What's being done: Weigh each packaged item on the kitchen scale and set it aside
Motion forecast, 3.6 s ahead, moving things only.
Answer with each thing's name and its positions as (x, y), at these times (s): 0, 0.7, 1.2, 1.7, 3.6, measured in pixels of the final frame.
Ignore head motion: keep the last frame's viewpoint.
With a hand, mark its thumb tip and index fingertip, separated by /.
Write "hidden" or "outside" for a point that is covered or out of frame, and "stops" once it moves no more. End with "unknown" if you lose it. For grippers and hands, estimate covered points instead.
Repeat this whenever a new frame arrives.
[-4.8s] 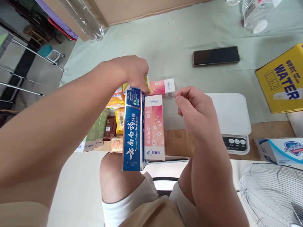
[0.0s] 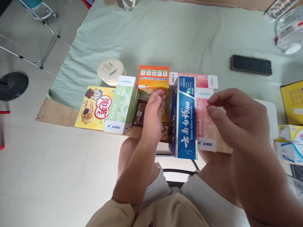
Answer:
orange detergent box: (153, 79) (151, 79) (149, 59) outside outside
left hand: (158, 94)/(163, 91) (141, 92)/(153, 85) (145, 87)/(155, 77) unknown
right hand: (207, 108)/(206, 106) (159, 94)/(146, 73) (166, 76)/(141, 47) outside outside

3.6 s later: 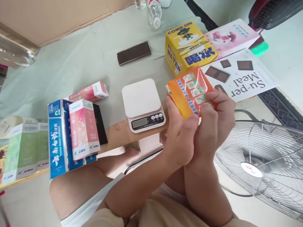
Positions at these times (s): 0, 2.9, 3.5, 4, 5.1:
orange detergent box: (192, 93) (204, 92) stops
clear-wrapped pastry: (54, 165) (54, 165) (54, 165) (79, 157) (83, 185)
left hand: (195, 108)/(175, 85) (133, 154)/(113, 174) outside (71, 172)/(74, 151) (88, 196)/(45, 183)
right hand: (202, 106)/(201, 97) (153, 145)/(170, 158) (82, 174)/(88, 180) (68, 182)/(87, 177) (64, 216)/(68, 177)

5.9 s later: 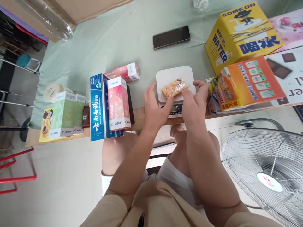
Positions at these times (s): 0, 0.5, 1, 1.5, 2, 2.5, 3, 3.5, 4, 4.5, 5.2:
clear-wrapped pastry: (174, 88) (174, 88) (174, 88) (140, 98) (177, 93) (167, 96) stops
yellow soap packet: (92, 111) (92, 111) (92, 111) (92, 111) (92, 111) (92, 111) (92, 111) (103, 108) (78, 110) (129, 119) (141, 95)
white kitchen scale: (176, 90) (157, 98) (148, 97) (141, 98) stops
left hand: (171, 97)/(157, 83) (153, 114)/(138, 99) (160, 133)/(134, 109) (155, 135)/(135, 112) (152, 132)/(142, 113) (62, 190)/(90, 186) (98, 123)/(92, 117) (107, 114)/(101, 112) (76, 119)/(80, 121) (122, 137)/(119, 140) (148, 133)/(132, 116)
right hand: (184, 88)/(191, 85) (165, 97)/(173, 90) (156, 97)/(163, 90) (149, 106)/(141, 92) (170, 98)/(179, 88) (164, 98)/(165, 92) (113, 134)/(111, 127) (110, 135)/(110, 129) (114, 131)/(115, 126) (131, 132)/(133, 116) (151, 99)/(146, 93)

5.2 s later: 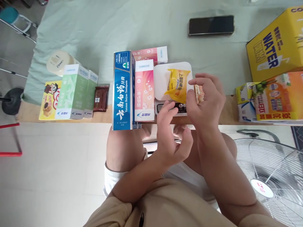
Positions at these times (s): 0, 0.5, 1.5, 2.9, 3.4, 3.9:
yellow soap packet: (178, 85) (175, 88) (184, 102) (210, 113) (200, 115) (200, 115)
left hand: (188, 130)/(178, 108) (188, 132)/(181, 111) (191, 136)/(190, 125) (204, 121)/(215, 125) (222, 177)/(213, 186) (65, 121)/(76, 133)
right hand: (189, 92)/(185, 84) (169, 96)/(172, 92) (200, 103)/(200, 97) (215, 111)/(211, 101) unknown

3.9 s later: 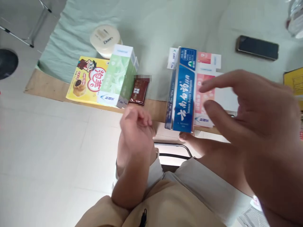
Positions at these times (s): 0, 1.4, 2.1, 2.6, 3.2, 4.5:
dark brown snack packet: (140, 90) (230, 96) (245, 99) (260, 101) (256, 101) (256, 101)
stack of blue and pink toothpaste boxes: (191, 91) (191, 91) (191, 91) (191, 91) (191, 91) (184, 89)
left hand: (138, 106)/(142, 122) outside/(244, 195) (280, 165)/(251, 163) (281, 165)/(251, 162) (290, 168)/(252, 162) (175, 103)/(169, 95)

